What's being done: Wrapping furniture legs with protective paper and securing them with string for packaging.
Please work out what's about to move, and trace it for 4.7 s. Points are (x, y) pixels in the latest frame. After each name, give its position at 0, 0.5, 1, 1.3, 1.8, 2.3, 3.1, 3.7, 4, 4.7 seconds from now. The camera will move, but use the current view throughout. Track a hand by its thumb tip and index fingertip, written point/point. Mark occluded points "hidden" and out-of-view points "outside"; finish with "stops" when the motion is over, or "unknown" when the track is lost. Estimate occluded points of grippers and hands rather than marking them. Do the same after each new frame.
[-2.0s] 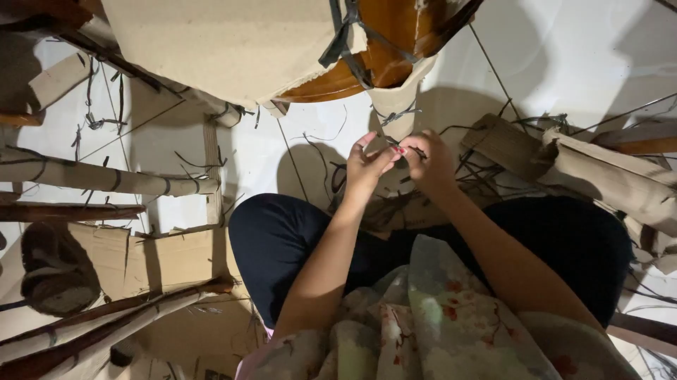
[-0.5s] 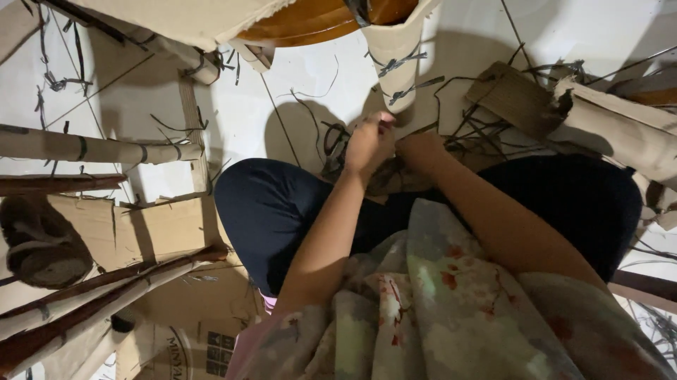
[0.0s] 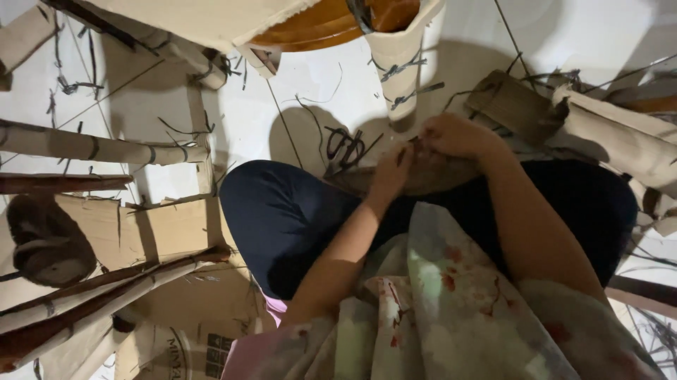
black plastic string: hidden (455, 100) (448, 85) (437, 88) (419, 86) (403, 107) (406, 132) (403, 133) (401, 128) (398, 129)
left hand: (414, 144)/(413, 144) (411, 167)/(404, 156) (382, 198)/(369, 213) (398, 209)/(382, 232) (376, 155)/(367, 151) (388, 102)/(385, 102) (404, 130)/(404, 134) (397, 130)/(403, 132) (395, 132)/(393, 128) (391, 137)/(393, 135)
right hand: (427, 141)/(424, 140) (464, 112)/(457, 108) (465, 94)/(466, 99) (453, 100)/(449, 93) (423, 98)/(418, 86) (421, 91)/(402, 82) (421, 135)/(424, 140) (401, 138)/(413, 144) (403, 132)/(408, 126) (399, 130)/(407, 129)

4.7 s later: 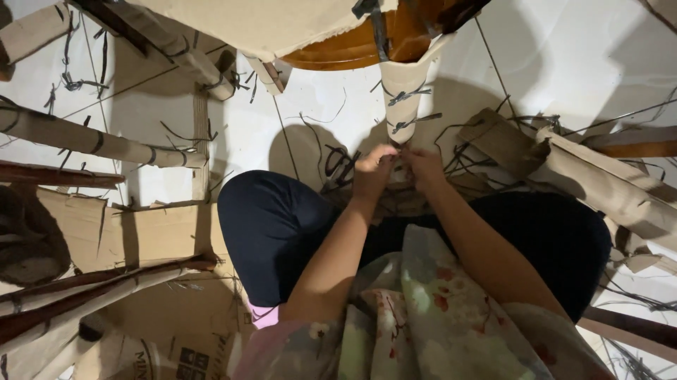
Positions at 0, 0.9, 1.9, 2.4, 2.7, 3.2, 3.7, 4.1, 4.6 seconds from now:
left hand: (394, 156)/(396, 155) (401, 155)/(398, 153) (393, 157)/(383, 146) (375, 135)/(371, 138) (380, 139)/(372, 136) (396, 145)/(386, 147) (395, 150)/(394, 152) stops
right hand: (400, 152)/(406, 152) (406, 154)/(403, 156) (398, 148)/(397, 161) (418, 148)/(417, 158) (425, 143)/(419, 150) (421, 147)/(420, 158) (418, 147)/(425, 164) (422, 147)/(430, 160) (422, 158)/(420, 169)

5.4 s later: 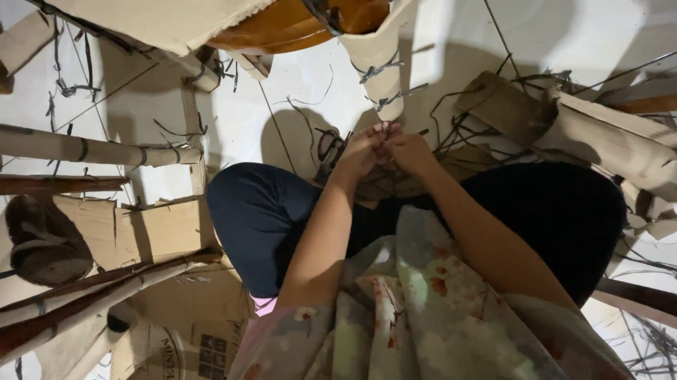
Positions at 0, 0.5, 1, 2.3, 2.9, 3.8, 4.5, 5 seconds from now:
left hand: (391, 130)/(388, 129) (388, 131)/(385, 124) (394, 133)/(387, 123) (396, 132)/(390, 124) (395, 133)/(388, 126) (373, 126)/(373, 122) (387, 130)/(384, 123) (391, 134)/(386, 126)
right hand: (389, 148)/(388, 159) (388, 147)/(390, 157) (389, 152)/(398, 143) (403, 125)/(403, 122) (391, 130)/(393, 125) (398, 132)/(398, 128) (404, 130)/(399, 131) (388, 140)/(387, 130)

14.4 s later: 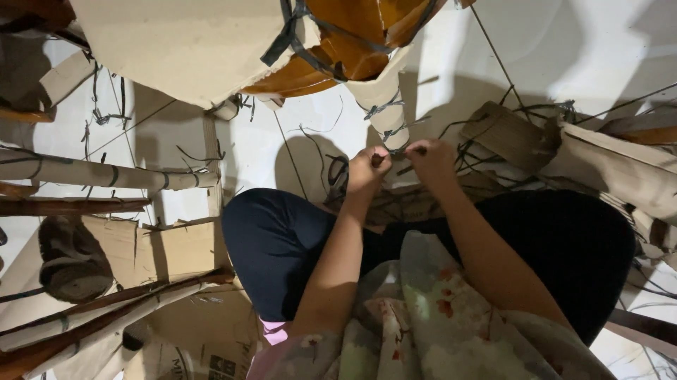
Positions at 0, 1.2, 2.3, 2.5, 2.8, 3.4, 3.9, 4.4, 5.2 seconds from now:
wooden chair wrapped in brown paper: (296, 42) (296, 42) outside outside (300, 3) outside outside outside outside
left hand: (393, 161)/(389, 157) (344, 179)/(344, 169) (366, 172)/(333, 149) (360, 169)/(330, 148) (358, 170)/(328, 150) (371, 150)/(331, 131) (366, 150)/(343, 123) (364, 148)/(349, 119) (350, 133)/(342, 92)
right hand: (407, 147)/(410, 151) (370, 136)/(396, 106) (351, 156)/(366, 144) (342, 178)/(362, 146) (369, 179)/(369, 157) outside (631, 5)/(624, 1) (634, 78)/(643, 65) (550, 77)/(563, 72)

